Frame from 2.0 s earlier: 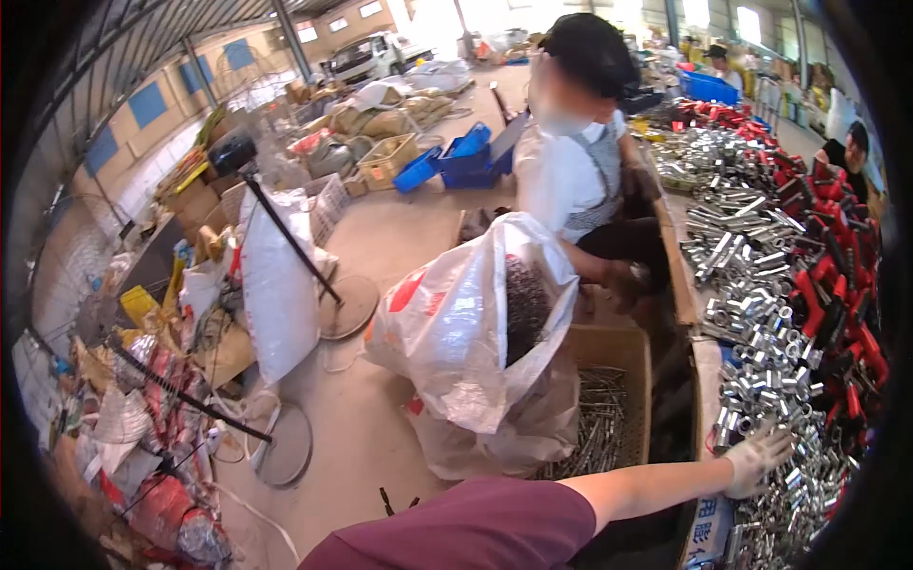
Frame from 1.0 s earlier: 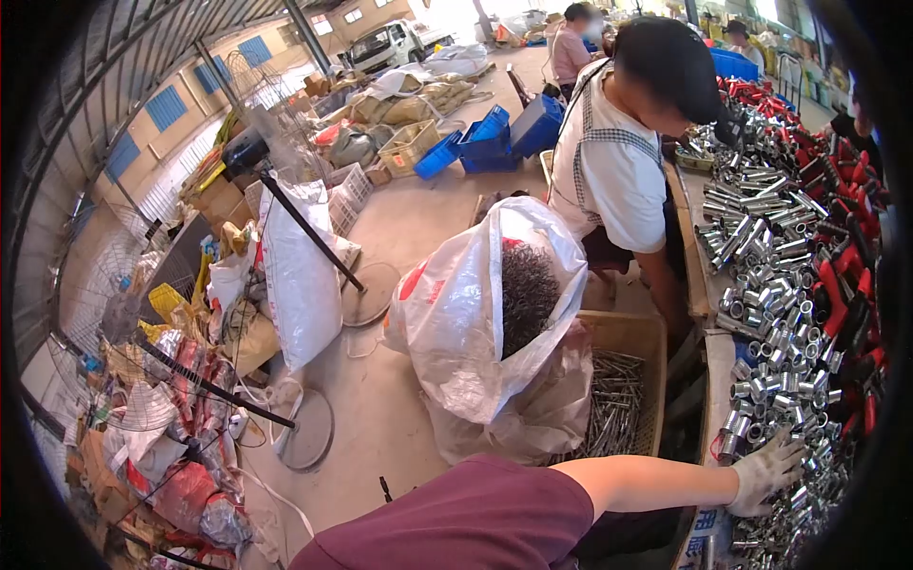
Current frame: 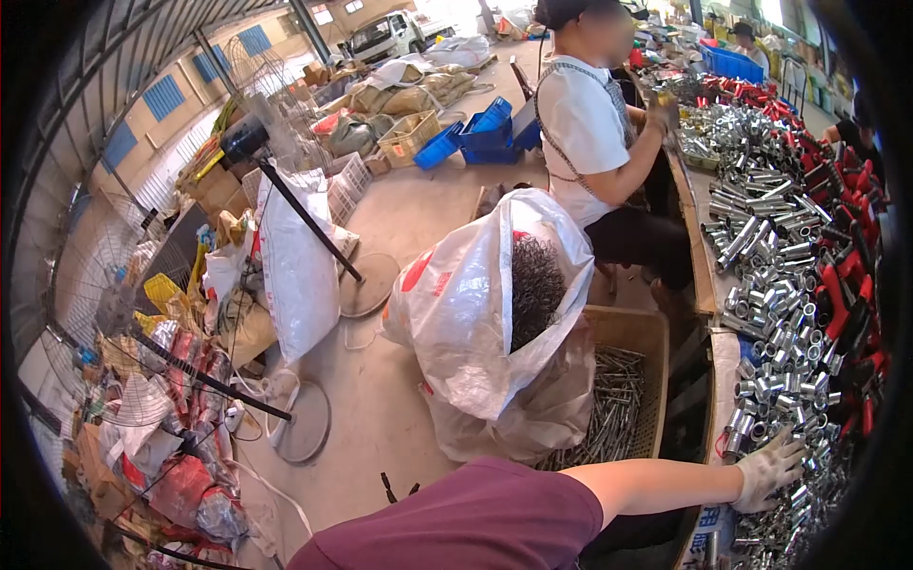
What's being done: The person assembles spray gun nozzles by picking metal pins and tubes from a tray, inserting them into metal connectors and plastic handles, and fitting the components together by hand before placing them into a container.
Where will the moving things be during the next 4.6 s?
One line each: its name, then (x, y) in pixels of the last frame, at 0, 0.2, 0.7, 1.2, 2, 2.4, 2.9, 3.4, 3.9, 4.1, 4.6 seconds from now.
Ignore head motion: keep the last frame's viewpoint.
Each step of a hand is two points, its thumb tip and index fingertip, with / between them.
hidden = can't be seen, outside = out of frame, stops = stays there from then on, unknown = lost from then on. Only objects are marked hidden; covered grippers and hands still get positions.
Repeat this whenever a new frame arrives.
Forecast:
short metal sleeve nut: hidden hidden hidden hidden hidden hidden (787, 508) hidden outside hidden hidden
left hand: (769, 510)/(801, 469) (764, 500)/(793, 470) (777, 496)/(805, 472) (744, 552)/(748, 543) outside (785, 549)/(793, 532) (791, 512)/(791, 505) unknown

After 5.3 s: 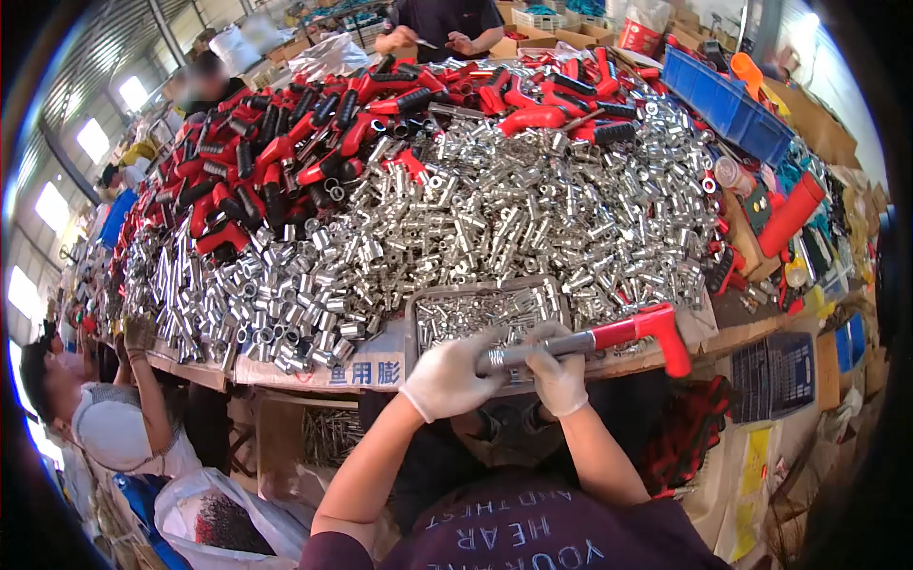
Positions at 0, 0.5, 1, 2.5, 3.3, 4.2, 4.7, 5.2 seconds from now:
red-handled spray gun: (591, 339) (608, 453) (536, 432) hidden (514, 431) hidden hidden hidden
left hand: (507, 381)/(501, 343) (524, 455)/(529, 445) (484, 413)/(474, 400) (485, 406)/(469, 386) (486, 408)/(481, 396) (483, 441)/(478, 420) (489, 447)/(481, 426) (511, 442)/(509, 411)
right hand: (523, 356)/(528, 343) (540, 460)/(540, 438) (541, 436)/(544, 438) (521, 433)/(531, 428) (503, 437)/(517, 431) (489, 431)/(495, 428) (493, 426)/(496, 426) (518, 397)/(525, 394)

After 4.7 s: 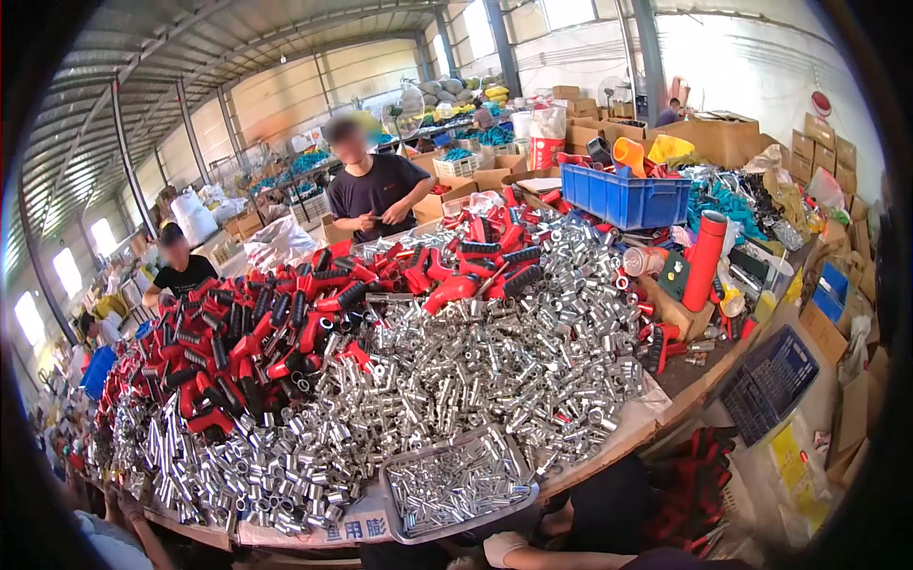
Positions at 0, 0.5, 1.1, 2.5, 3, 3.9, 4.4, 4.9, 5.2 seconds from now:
red-handled spray gun: hidden hidden hidden (508, 558) (685, 532) hidden hidden hidden hidden
left hand: outside/(485, 557) (511, 561)/(502, 537) (575, 538)/(576, 514) outside outside/(596, 536) (355, 483)/(353, 476) (374, 481)/(374, 484) stops
right hand: (489, 553)/(493, 552) (502, 524)/(511, 520) (478, 554)/(487, 552) (539, 529)/(522, 530) (706, 491)/(700, 502) (627, 434)/(633, 424) (506, 456)/(507, 442) (491, 455)/(496, 447) (490, 454)/(493, 444)

